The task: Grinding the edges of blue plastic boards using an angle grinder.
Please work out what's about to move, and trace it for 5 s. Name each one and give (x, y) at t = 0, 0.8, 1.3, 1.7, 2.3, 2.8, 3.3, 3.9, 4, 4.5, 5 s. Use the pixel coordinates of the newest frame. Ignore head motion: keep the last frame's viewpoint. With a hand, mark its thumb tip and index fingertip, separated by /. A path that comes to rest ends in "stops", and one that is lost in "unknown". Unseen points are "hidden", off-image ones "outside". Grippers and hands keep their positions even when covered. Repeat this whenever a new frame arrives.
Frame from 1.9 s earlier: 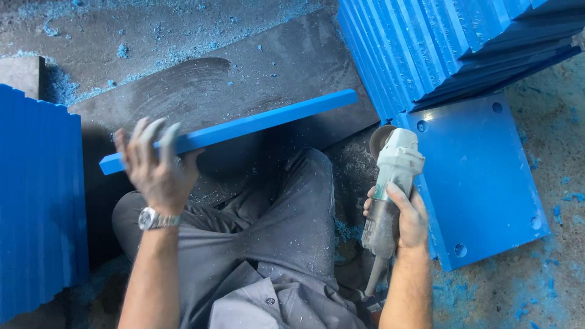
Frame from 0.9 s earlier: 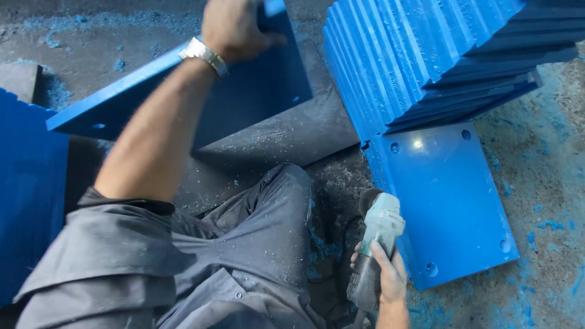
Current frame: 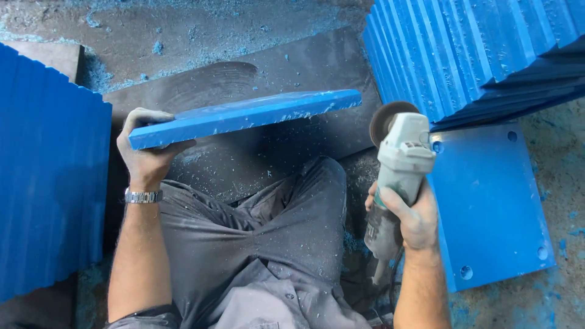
angle grinder: (395, 181) (383, 166) (368, 161) (372, 161) (379, 162) (316, 172) (247, 187) (249, 185) (212, 194) (231, 194) (267, 189)
blue plastic board with corner holes: (247, 116) (255, 121) (251, 117) (254, 116) (252, 116) (241, 118) (245, 120) (240, 122) (239, 124) stops
left hand: (197, 140)/(168, 119) (200, 151)/(169, 130) (201, 152)/(168, 130) (201, 153)/(169, 130) (195, 147)/(165, 132) (196, 148)/(161, 130) (198, 147)/(166, 130) (187, 150)/(160, 134) (184, 149)/(159, 136) (190, 149)/(161, 135) (193, 150)/(163, 136)
right hand: (384, 192)/(385, 171) (367, 175)/(374, 155) (351, 172)/(358, 154) (356, 169)/(358, 155) (364, 171)/(364, 156) (300, 190)/(308, 165) (237, 210)/(252, 172) (234, 208)/(247, 175) (199, 221)/(214, 183) (217, 219)/(228, 183) (251, 211)/(258, 187)

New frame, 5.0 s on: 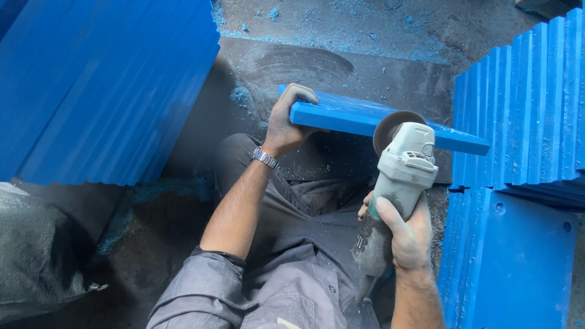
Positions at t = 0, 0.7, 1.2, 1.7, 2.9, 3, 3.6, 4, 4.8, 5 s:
angle grinder: (396, 192) (408, 210) (509, 252) (474, 252) (507, 211) (508, 207) (508, 200) (499, 199) (464, 186) (434, 176)
blue plastic board with corner holes: (382, 121) (387, 123) (410, 115) (392, 68) (363, 113) (360, 113) (354, 117) (353, 115) (356, 114) (360, 115)
left hand: (326, 125)/(314, 101) (328, 125)/(320, 104) (346, 103)/(332, 84) (477, 86)/(498, 69) (300, 104)/(295, 81) (300, 103)/(294, 83) (295, 105)/(290, 87) (295, 100)/(290, 84) (296, 111)/(287, 87) (298, 111)/(288, 86)
right hand: (376, 204)/(380, 186) (404, 213)/(396, 198) (524, 247)/(504, 234) (484, 244)/(466, 238) (499, 210)/(497, 199) (498, 205)/(498, 195) (500, 197)/(498, 189) (489, 198)/(489, 188) (450, 186)/(456, 175) (421, 182)/(429, 166)

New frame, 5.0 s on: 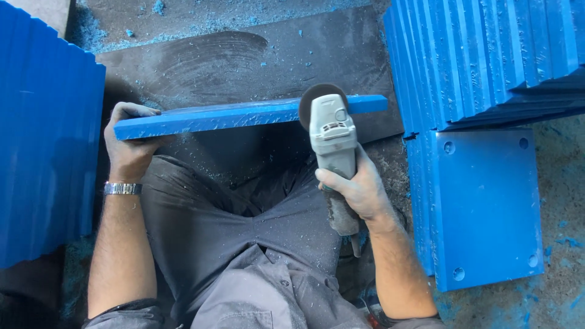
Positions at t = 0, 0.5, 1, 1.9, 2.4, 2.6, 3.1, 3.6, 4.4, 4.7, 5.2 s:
angle grinder: (335, 160) (363, 165) (336, 171) (269, 177) (262, 177) (217, 179) (207, 176) (223, 184) (214, 189) (167, 199) (259, 195)
blue plastic board with corner holes: (251, 114) (253, 114) (253, 118) (248, 119) (248, 120) (248, 116) (249, 114) (252, 116) (254, 115) (256, 118) (263, 119)
right hand: (321, 174)/(330, 149) (348, 170)/(358, 151) (318, 178)/(325, 160) (253, 187)/(267, 161) (241, 187)/(253, 164) (198, 195)/(212, 166) (184, 192)/(198, 162) (203, 199)/(215, 171) (197, 198)/(209, 175) (146, 214)/(164, 185) (250, 191)/(252, 182)

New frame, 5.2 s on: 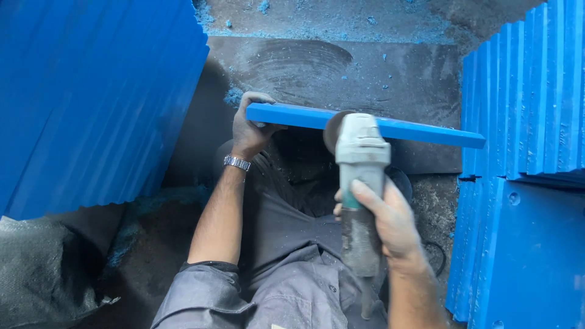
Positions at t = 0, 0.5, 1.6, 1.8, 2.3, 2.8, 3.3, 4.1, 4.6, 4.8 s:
angle grinder: (360, 190) (400, 207) (459, 261) (453, 269) (471, 268) (492, 246) (478, 211) (299, 189) (353, 199) (441, 213)
blue plastic board with corner holes: (364, 125) (362, 131) (352, 107) (351, 89) (432, 80) (362, 115) (359, 120) (368, 124) (376, 123) (367, 122)
left hand: (287, 126)/(269, 103) (289, 129)/(276, 106) (435, 119)/(447, 104) (449, 102)/(459, 87) (419, 51)/(423, 13) (306, 118)/(296, 92) (303, 129)/(291, 102) (279, 117)/(283, 108) (310, 125)/(293, 103) (307, 133)/(294, 107)
right hand: (359, 184)/(351, 178) (406, 203)/(399, 188) (483, 251)/(463, 244) (475, 260)/(458, 253) (486, 263)/(476, 254) (505, 254)/(492, 231) (488, 214)/(481, 194) (293, 211)/(298, 182) (354, 203)/(344, 187) (459, 207)/(436, 197)

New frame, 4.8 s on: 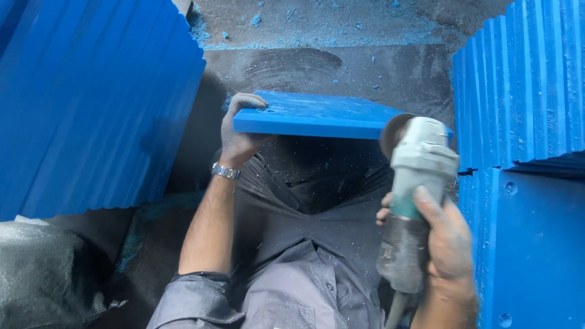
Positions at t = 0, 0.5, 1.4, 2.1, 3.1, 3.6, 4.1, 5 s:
angle grinder: (413, 201) (491, 268) (435, 213) (433, 218) (433, 194) stops
blue plastic board with corner holes: (334, 116) (374, 113) (405, 94) (398, 90) (320, 160) (278, 185) (162, 119) outside
left hand: (278, 131)/(260, 107) (304, 112)/(290, 94) (450, 96)/(468, 77) (445, 92)/(466, 63) (235, 196)/(214, 171) (220, 186)/(211, 161) (6, 288)/(1, 205) outside
right hand: (421, 191)/(403, 184) (497, 280)/(491, 252) (426, 233)/(449, 213) (419, 234)/(444, 222) (398, 163)/(379, 159) unknown

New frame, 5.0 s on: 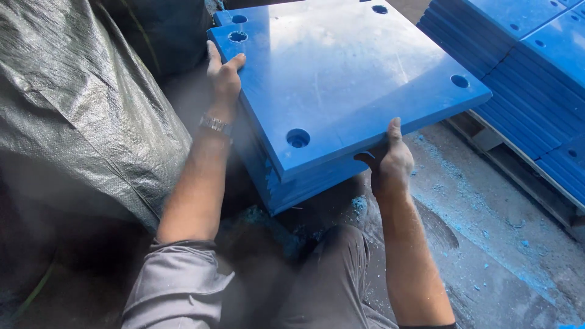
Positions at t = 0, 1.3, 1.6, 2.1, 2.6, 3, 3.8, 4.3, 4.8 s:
blue plastic board with corner holes: (343, 78) (336, 37) (328, 46) (368, 66) hidden hidden hidden hidden hidden
blue plastic board with corner holes: outside outside outside outside outside outside outside outside (507, 308)
left hand: (238, 56)/(209, 43) (240, 37)/(241, 27) (238, 55)/(231, 42) (313, 182)/(301, 162) outside outside outside outside (461, 231)/(452, 221)
right hand: (399, 122)/(374, 125) (364, 69)/(354, 84) (364, 79)/(351, 92) (385, 233)/(378, 240) outside outside outside outside outside

